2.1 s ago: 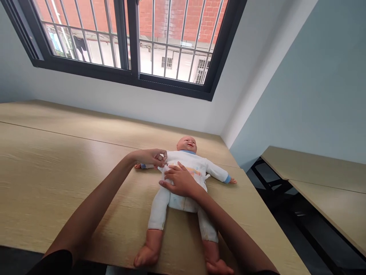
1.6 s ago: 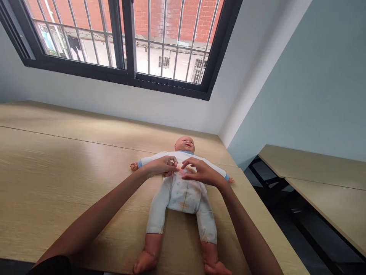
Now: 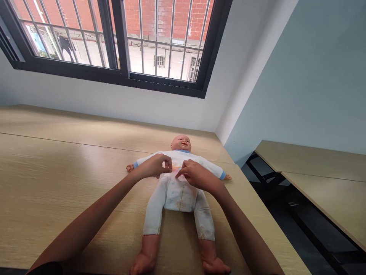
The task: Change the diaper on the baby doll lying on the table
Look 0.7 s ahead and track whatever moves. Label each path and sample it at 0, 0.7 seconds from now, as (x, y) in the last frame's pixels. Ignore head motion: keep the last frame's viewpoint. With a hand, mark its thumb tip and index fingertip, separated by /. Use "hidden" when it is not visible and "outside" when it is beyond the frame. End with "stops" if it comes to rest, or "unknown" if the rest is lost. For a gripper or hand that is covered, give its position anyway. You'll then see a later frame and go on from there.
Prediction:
left hand: (170, 171)/(170, 173) (158, 168)/(160, 157)
right hand: (185, 175)/(175, 179) (200, 170)/(197, 157)

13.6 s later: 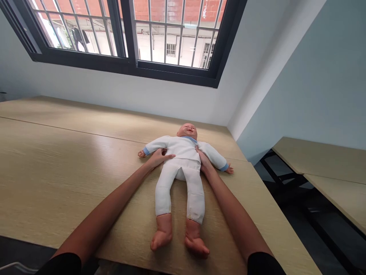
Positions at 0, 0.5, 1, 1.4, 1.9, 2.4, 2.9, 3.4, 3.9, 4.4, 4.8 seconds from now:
left hand: (177, 156)/(174, 152) (175, 155)/(173, 153) (174, 155)/(170, 156) (174, 164)/(167, 155) (174, 163)/(165, 160) (190, 183)/(189, 181) (179, 226)/(169, 232) (176, 228)/(167, 237) (176, 224)/(166, 231) (180, 237)/(165, 243) (189, 255)/(172, 239)

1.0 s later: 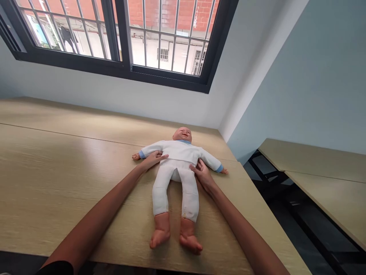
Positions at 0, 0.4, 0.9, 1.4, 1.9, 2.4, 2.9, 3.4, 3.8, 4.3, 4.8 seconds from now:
left hand: (169, 157)/(165, 158) (170, 165)/(163, 157) (170, 164)/(161, 162) (188, 179)/(187, 178) (181, 214)/(173, 217) (178, 217)/(172, 223) (178, 214)/(170, 219) (182, 222)/(170, 227) (192, 232)/(176, 223) (189, 235)/(182, 230) (191, 239)/(184, 234)

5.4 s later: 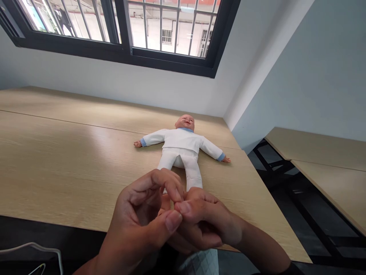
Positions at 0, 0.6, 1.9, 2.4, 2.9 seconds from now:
right hand: (176, 200)/(217, 240) (183, 201)/(217, 244) (227, 223)/(220, 219) (228, 221)/(228, 214) (223, 235)/(218, 229)

